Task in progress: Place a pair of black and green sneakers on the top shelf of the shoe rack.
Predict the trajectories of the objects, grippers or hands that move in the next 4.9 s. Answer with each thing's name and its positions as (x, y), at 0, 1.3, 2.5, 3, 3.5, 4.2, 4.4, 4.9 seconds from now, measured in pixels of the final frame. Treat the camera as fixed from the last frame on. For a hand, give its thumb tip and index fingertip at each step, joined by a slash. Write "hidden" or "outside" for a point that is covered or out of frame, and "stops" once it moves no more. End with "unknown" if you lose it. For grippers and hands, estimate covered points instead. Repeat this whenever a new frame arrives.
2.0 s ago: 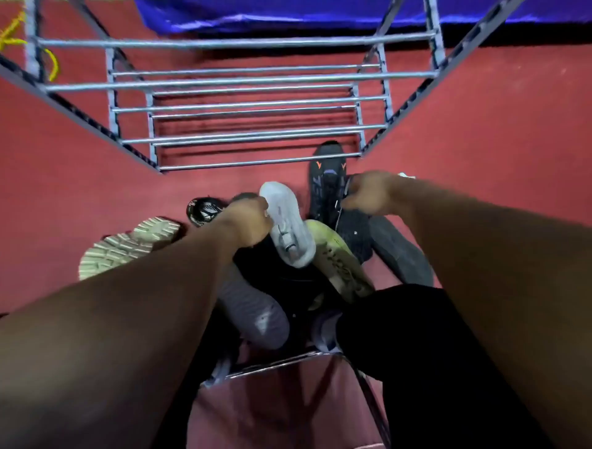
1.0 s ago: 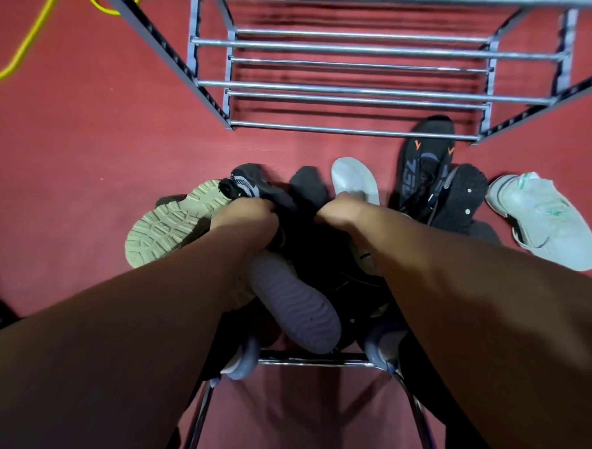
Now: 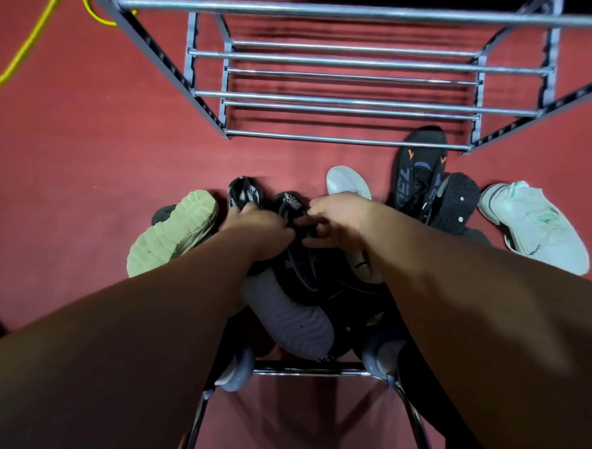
black sneaker with green stripes: hidden (372, 273) (404, 234) (415, 225) (364, 217) (359, 213) (361, 213) (382, 190)
black sneaker with green stripes: hidden (378, 320) (378, 320) (378, 320) (401, 321) (406, 275) (405, 274) (429, 260)
beige and yellow sneaker: hidden (449, 308) (548, 308) stops
white sneaker with black sole: (453, 204) (453, 204) (500, 234) stops
light grey sneaker with ribbed sole: (352, 204) (323, 225) (325, 218) stops
black sneaker with white pattern: (298, 241) (290, 217) stops
left hand: (292, 230)/(282, 234) (351, 248)/(331, 226) (356, 200)/(352, 216) (387, 201)/(385, 194) (335, 181)/(337, 177) (343, 189)/(334, 176) (343, 191)/(332, 177) (396, 231)/(388, 215)
right hand: (312, 217)/(307, 214) (427, 241)/(435, 247) (501, 246)/(494, 250) (441, 281)/(440, 284) (404, 274)/(414, 281) (411, 275)/(409, 282) (380, 277)/(379, 290) (398, 268)/(398, 260)

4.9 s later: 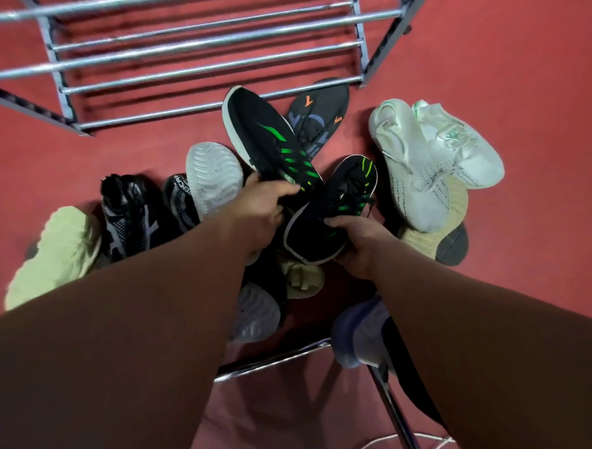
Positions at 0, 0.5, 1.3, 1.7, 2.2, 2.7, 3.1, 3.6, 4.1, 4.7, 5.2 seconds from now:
black sneaker with green stripes: (271, 146) (241, 172) hidden hidden hidden hidden hidden hidden hidden hidden hidden
black sneaker with green stripes: (333, 209) (369, 216) hidden hidden hidden hidden hidden hidden hidden hidden hidden
left hand: (300, 189)/(288, 173) (235, 170)/(245, 169) unknown
right hand: (319, 228)/(320, 219) (364, 220)/(360, 218) unknown

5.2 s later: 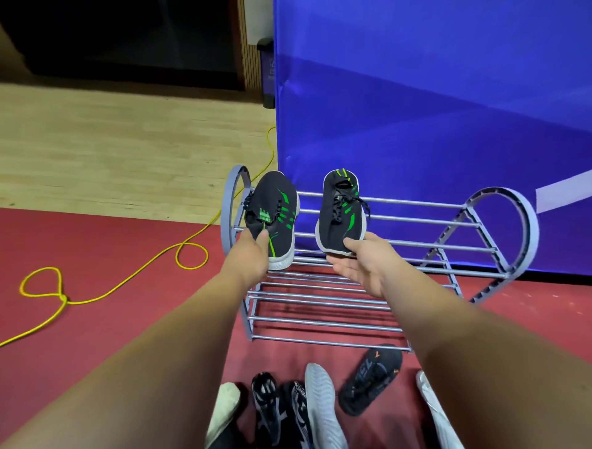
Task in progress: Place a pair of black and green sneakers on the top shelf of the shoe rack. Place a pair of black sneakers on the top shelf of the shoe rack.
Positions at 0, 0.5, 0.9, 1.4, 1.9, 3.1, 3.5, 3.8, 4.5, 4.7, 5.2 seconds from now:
black sneaker with green stripes: (340, 212) (335, 219) (330, 223) (330, 223) (334, 219) stops
black sneaker with orange marks: (370, 380) (370, 380) (370, 380) (370, 380) (370, 380) (370, 380) (370, 380) (370, 380) (370, 380) (370, 380) (374, 367)
beige and yellow sneaker: hidden hidden hidden hidden hidden outside outside outside (441, 442) stops
left hand: (263, 229)/(254, 237) (259, 233)/(252, 237) (259, 234)/(255, 238) (269, 231)/(252, 231) (332, 218)/(299, 202) (424, 371)/(411, 360) (404, 407)/(393, 393) (403, 400)/(394, 386) (439, 414)/(424, 392) (424, 398)/(408, 385) (387, 401)/(376, 380)
right hand: (346, 243)/(343, 237) (338, 256)/(353, 230) (336, 262)/(349, 227) (353, 257)/(359, 229) (428, 254)/(439, 204) (494, 391)/(499, 397) (489, 433)/(492, 446) (487, 448)/outside outside/(467, 447) outside outside/(450, 445)

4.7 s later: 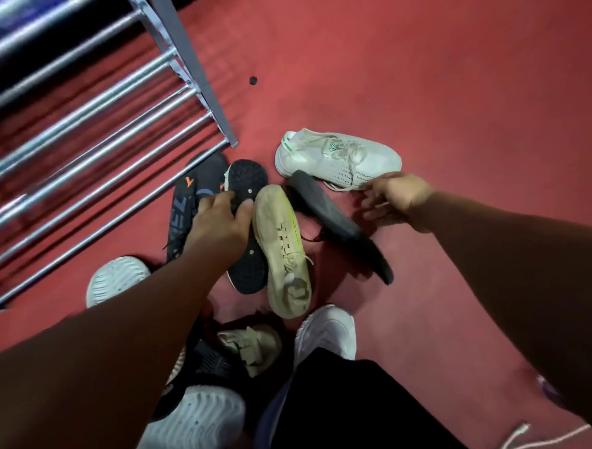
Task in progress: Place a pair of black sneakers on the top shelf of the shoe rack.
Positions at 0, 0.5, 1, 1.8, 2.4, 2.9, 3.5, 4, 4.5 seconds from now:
black sneaker with orange marks: (195, 206) (198, 201) (199, 212) (205, 214) (202, 223) outside hidden hidden hidden
black sneaker with orange marks: (339, 227) (319, 235) (341, 220) (297, 206) (296, 204) (237, 227) hidden hidden hidden
left hand: (250, 201)/(235, 195) (217, 238)/(199, 219) (190, 238)/(168, 247) (203, 249)/(204, 257) (189, 258)/(202, 260) outside unknown
right hand: (369, 198)/(356, 195) (319, 246)/(316, 222) (343, 197)/(333, 210) (299, 271)/(304, 275) (289, 263)/(295, 264) (264, 195)/(276, 212) unknown

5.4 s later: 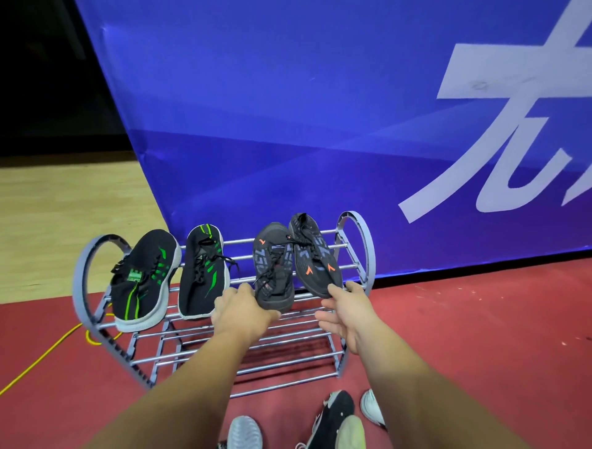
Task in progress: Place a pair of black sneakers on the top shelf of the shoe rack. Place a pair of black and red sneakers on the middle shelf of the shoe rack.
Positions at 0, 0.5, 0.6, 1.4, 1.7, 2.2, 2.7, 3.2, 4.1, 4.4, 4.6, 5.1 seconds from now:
black sneaker with orange marks: (314, 256) (313, 255) (314, 256) (319, 261) (312, 268) (312, 268) (312, 268) hidden hidden hidden hidden hidden
left hand: (282, 312)/(252, 300) (292, 299)/(262, 265) (294, 295)/(263, 264) (291, 315)/(263, 274) (249, 313)/(215, 268) outside outside/(17, 427) outside outside outside outside outside
right hand: (329, 286)/(340, 281) (331, 282)/(335, 282) (331, 290)/(332, 287) (350, 301)/(345, 304) (345, 289)/(341, 286) (158, 362)/(187, 359) (176, 410)/(199, 395) (161, 436)/(169, 435) outside outside outside outside

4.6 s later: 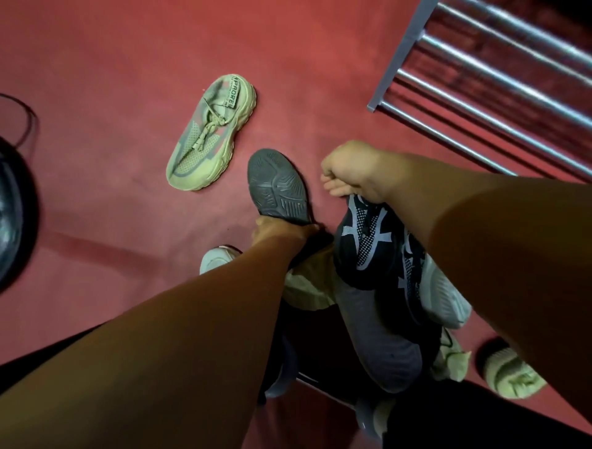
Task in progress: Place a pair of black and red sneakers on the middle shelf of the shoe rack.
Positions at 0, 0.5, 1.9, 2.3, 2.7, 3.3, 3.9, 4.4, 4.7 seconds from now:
black and red sneaker: (280, 193) (269, 172) (293, 145) (449, 215) (485, 231) (425, 206) (446, 206) (469, 240) (473, 239)
black and red sneaker: hidden hidden hidden (418, 335) (418, 335) (418, 335) (462, 332) (499, 275) (486, 270)
left hand: (324, 220)/(281, 221) (299, 208)/(266, 200) (276, 170)/(289, 183) (419, 207)/(403, 242) (455, 225)/(437, 247) (400, 221)/(376, 222) (416, 208)/(397, 228) (447, 267)/(430, 264) (454, 269)/(429, 262)
right hand: (328, 175)/(322, 179) (324, 175)/(324, 177) (374, 157)/(367, 162) (553, 244)/(536, 249) (502, 268)/(491, 269) (468, 288)/(473, 291) (491, 288)/(487, 278) (529, 289)/(526, 296) (480, 308)/(471, 330)

